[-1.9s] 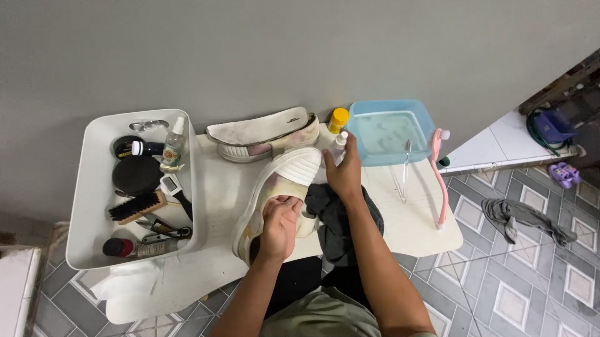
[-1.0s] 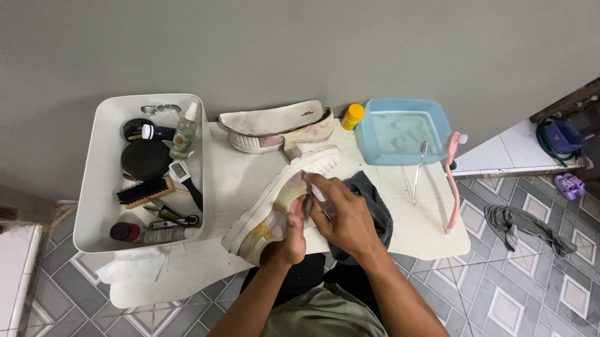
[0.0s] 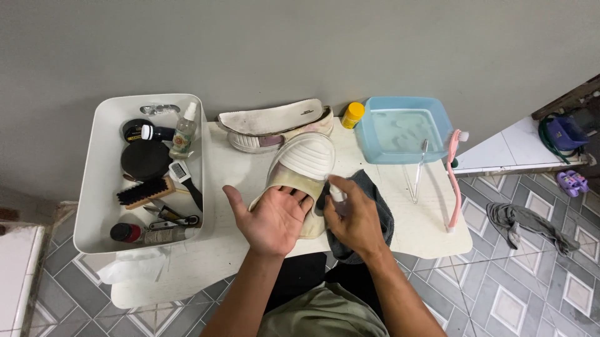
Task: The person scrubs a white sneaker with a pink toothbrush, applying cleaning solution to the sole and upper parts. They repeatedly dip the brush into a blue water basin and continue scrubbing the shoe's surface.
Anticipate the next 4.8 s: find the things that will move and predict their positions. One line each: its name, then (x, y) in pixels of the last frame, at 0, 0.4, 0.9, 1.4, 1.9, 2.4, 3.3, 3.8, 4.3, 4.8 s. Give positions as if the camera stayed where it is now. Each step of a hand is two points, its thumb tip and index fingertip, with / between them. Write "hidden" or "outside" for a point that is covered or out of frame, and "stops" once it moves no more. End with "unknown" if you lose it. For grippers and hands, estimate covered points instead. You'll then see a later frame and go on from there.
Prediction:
white sneaker with pastel patches: (295, 183) (294, 180) (280, 191) (273, 199) (281, 210) (275, 213) (283, 213) (294, 208) stops
small translucent spray bottle: (337, 196) (334, 194) (333, 186) (350, 146) (328, 192) (363, 148) stops
left hand: (223, 187)/(293, 151) (219, 187)/(292, 151) (253, 211)/(301, 180) (267, 220)/(293, 198) (325, 216)/(324, 215) (310, 218)/(307, 217) (317, 210)/(307, 213) (322, 211)/(308, 197) (329, 224)/(319, 214) (323, 219)/(321, 190)
right hand: (328, 202)/(330, 178) (326, 201)/(325, 179) (320, 192)/(323, 171) (341, 145)/(350, 130) (322, 200)/(317, 180) (358, 143)/(370, 121) (402, 169)/(417, 167) unknown

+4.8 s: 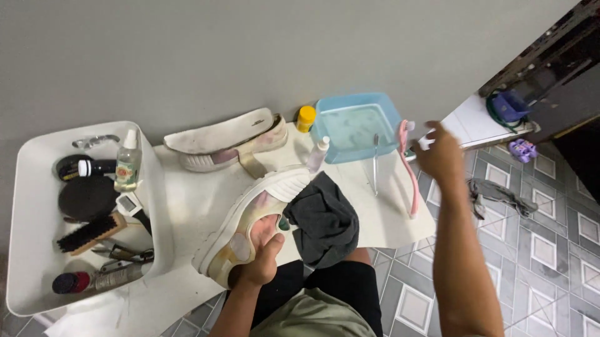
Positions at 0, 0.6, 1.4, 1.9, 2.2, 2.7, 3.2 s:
white sneaker with pastel patches: (249, 225) (247, 219) (238, 239) (235, 241) (246, 235) (231, 233) (243, 246)
long pink brush: (411, 171) (383, 157) (302, 239) (303, 238) (313, 227) (311, 240) (322, 236)
left hand: (279, 231)/(272, 202) (254, 220)/(272, 200) (264, 259)/(271, 207) (260, 265)/(264, 211) (257, 254)/(271, 223) (237, 254)/(262, 216) (289, 259)/(280, 210)
right hand: (415, 139)/(426, 126) (374, 159)/(396, 132) (281, 228)/(268, 217) (274, 231)/(267, 213) (289, 227)/(282, 205) (283, 230)/(280, 209) (293, 225)/(292, 198)

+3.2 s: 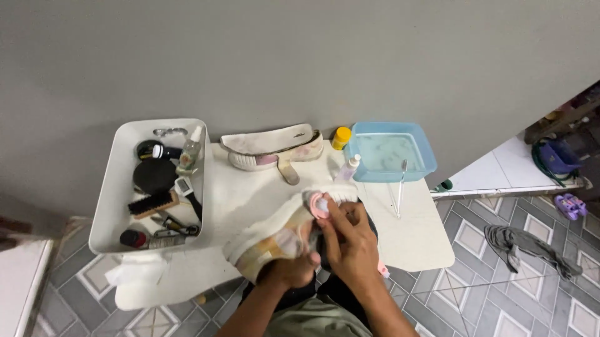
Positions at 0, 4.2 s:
white sneaker with pastel patches: (279, 234) (272, 220)
long pink brush: (350, 237) (358, 209)
left hand: (317, 253)/(315, 210) (297, 233)/(310, 221)
right hand: (326, 223)/(329, 199) (327, 191)/(321, 191)

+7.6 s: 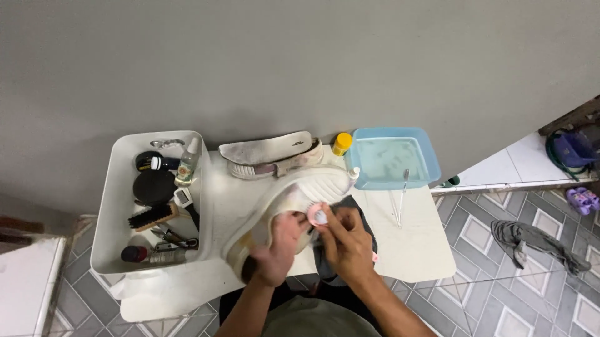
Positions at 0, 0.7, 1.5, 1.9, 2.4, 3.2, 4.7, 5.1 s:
white sneaker with pastel patches: (279, 213) (283, 221) (271, 229) (285, 244) (276, 227) (273, 236) (268, 244) (269, 244)
long pink brush: (345, 236) (346, 242) (344, 247) (340, 238) (340, 239) (336, 244) (364, 251) (369, 247)
left hand: (283, 222)/(292, 217) (281, 249)/(308, 214) (295, 250)/(299, 213) (297, 254)/(303, 225) (290, 256)/(303, 213) (291, 266)/(303, 224) (285, 244)/(287, 243) (287, 242)/(290, 242)
right hand: (319, 226)/(322, 206) (323, 231)/(327, 210) (321, 229)/(325, 209) (317, 223)/(322, 201) (318, 226)/(321, 205) (315, 226)/(319, 207) (327, 238)/(324, 208) (329, 243)/(320, 226)

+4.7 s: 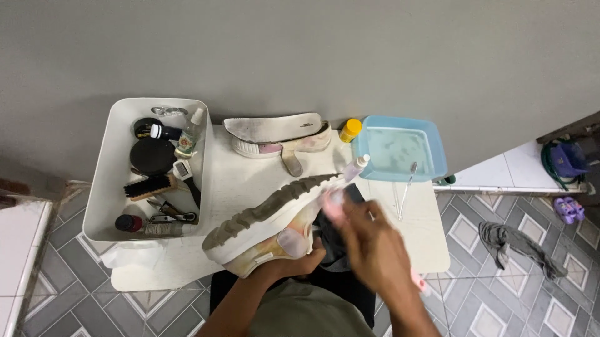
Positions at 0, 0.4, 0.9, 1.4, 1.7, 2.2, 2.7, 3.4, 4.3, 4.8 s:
long pink brush: (375, 242) (381, 238) (383, 246) (374, 254) (382, 253) (394, 245) (399, 243) (391, 249) (395, 229) (394, 236)
left hand: (289, 227)/(291, 226) (291, 226)/(295, 226) (294, 222)/(301, 225) (295, 221)/(303, 225) (299, 220)/(307, 225) (300, 221)/(308, 226) (302, 219)/(311, 225) (309, 220)/(315, 225) (314, 225)/(316, 225) (320, 227)/(321, 223)
right hand: (337, 226)/(336, 194) (340, 231)/(331, 212) (342, 230)/(339, 202) (340, 237)/(334, 209) (332, 247)/(322, 221) (343, 237)/(336, 219) (347, 231)/(337, 209) (340, 233)/(332, 207) (349, 226)/(341, 203) (346, 226)/(337, 207)

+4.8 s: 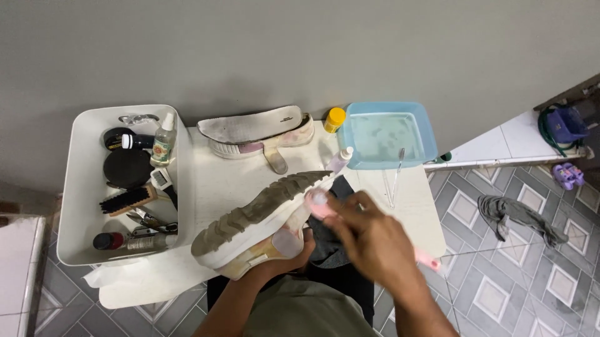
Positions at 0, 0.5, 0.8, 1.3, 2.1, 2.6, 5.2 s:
white sneaker with pastel patches: (261, 227) (258, 224) (262, 218) (268, 183) (274, 214) (268, 225) (263, 222)
long pink brush: (376, 234) (366, 236) (363, 228) (365, 221) (369, 192) (351, 187) (337, 179)
left hand: (304, 226)/(307, 220) (307, 229)/(308, 217) (309, 238)/(306, 240) (267, 220)/(257, 193) (273, 264)/(273, 193) (282, 288)/(269, 226) (279, 224)/(285, 220)
right hand: (326, 228)/(316, 207) (320, 226)/(313, 199) (336, 213)/(332, 184) (354, 203)/(339, 198) (346, 176)/(349, 205) (333, 177)/(336, 200) (323, 175)/(318, 190)

